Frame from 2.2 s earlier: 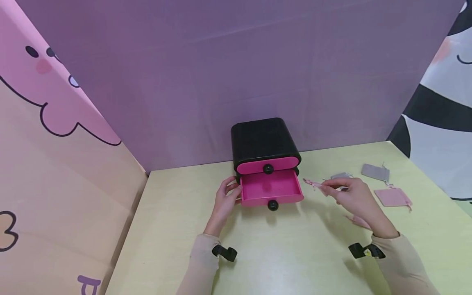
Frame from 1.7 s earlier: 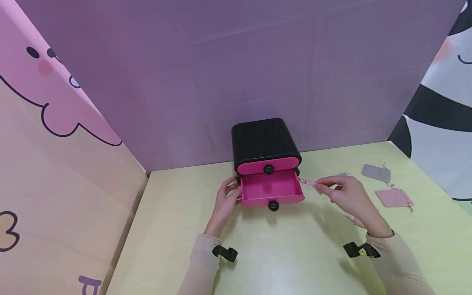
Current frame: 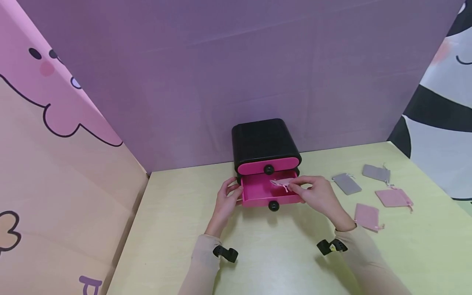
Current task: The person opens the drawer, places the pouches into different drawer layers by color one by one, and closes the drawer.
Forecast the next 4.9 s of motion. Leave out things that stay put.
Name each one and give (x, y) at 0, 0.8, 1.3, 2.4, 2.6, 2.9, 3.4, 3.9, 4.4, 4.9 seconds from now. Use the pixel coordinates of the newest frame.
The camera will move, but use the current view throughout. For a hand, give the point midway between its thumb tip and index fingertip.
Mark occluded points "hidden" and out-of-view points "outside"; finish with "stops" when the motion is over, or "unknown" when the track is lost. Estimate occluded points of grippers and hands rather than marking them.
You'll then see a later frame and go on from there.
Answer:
pink drawstring pouch: (282, 182) (276, 179) (272, 183) stops
pink drawstring pouch: (367, 216) (367, 216) (367, 216) (367, 216) (367, 216) (367, 216) (367, 216) (356, 213) stops
right hand: (297, 183) (290, 182) (295, 180) (328, 192) (336, 195) (346, 200) (361, 205) (368, 205) stops

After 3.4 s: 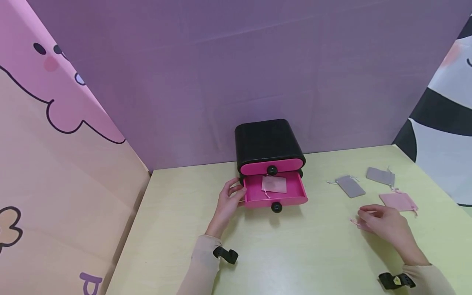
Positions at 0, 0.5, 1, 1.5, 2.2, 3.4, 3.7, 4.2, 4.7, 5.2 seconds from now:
pink drawstring pouch: (364, 224) (367, 221) (367, 222) (365, 223) (365, 223) (359, 219) (356, 219) (352, 217) (346, 211) (342, 204)
right hand: (364, 208) (371, 208) (375, 210) (374, 211) (374, 211) (371, 206) (368, 207) (363, 206) (357, 202) (353, 196)

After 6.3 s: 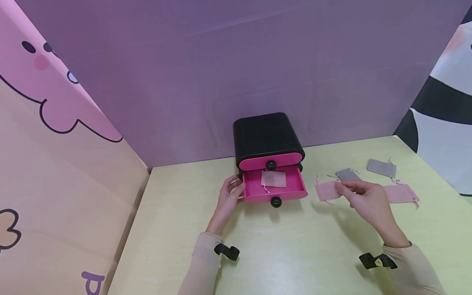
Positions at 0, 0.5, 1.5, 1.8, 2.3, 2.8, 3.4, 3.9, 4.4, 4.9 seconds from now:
pink drawstring pouch: (328, 191) (324, 187) (304, 179) (297, 180) (290, 180) (286, 179) (285, 179) (282, 180) (279, 179) (278, 180)
right hand: (343, 184) (340, 180) (320, 173) (312, 175) (304, 175) (299, 175) (298, 174) (297, 175) (295, 173) (294, 172)

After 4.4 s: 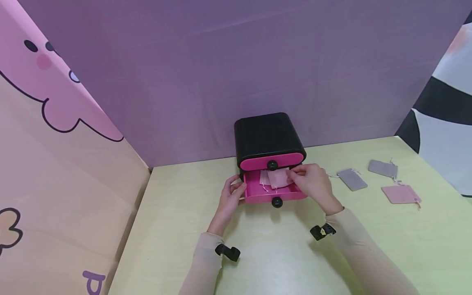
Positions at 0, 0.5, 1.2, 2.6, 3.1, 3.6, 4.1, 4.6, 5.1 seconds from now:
right hand: (296, 173) (296, 173) (307, 172) (329, 177) (342, 179) (354, 184) (362, 187) (379, 190) (387, 189)

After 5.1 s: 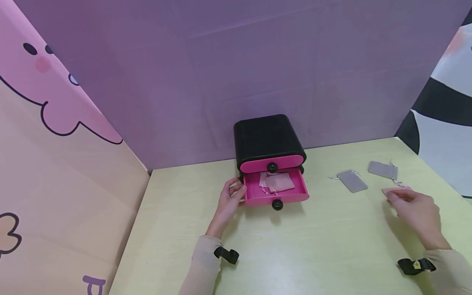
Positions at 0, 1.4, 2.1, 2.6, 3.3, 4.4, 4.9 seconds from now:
pink drawstring pouch: (395, 191) (397, 193) (399, 193) (395, 190) (384, 186) (361, 181) (355, 179)
right hand: (388, 191) (402, 200) (405, 198) (410, 193) (395, 192) (372, 186) (368, 185)

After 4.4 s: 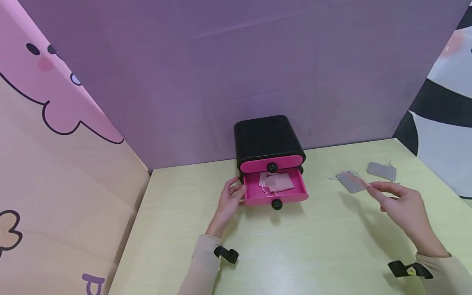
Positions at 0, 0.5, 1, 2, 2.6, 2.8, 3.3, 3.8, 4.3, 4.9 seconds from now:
pink drawstring pouch: (359, 180) (352, 178) (347, 176) (329, 178) (317, 179) (312, 181) (301, 182) (291, 182) (286, 181) (282, 181)
right hand: (370, 186) (367, 186) (365, 183) (348, 183) (333, 183) (329, 185) (319, 185) (309, 184) (304, 184) (299, 181)

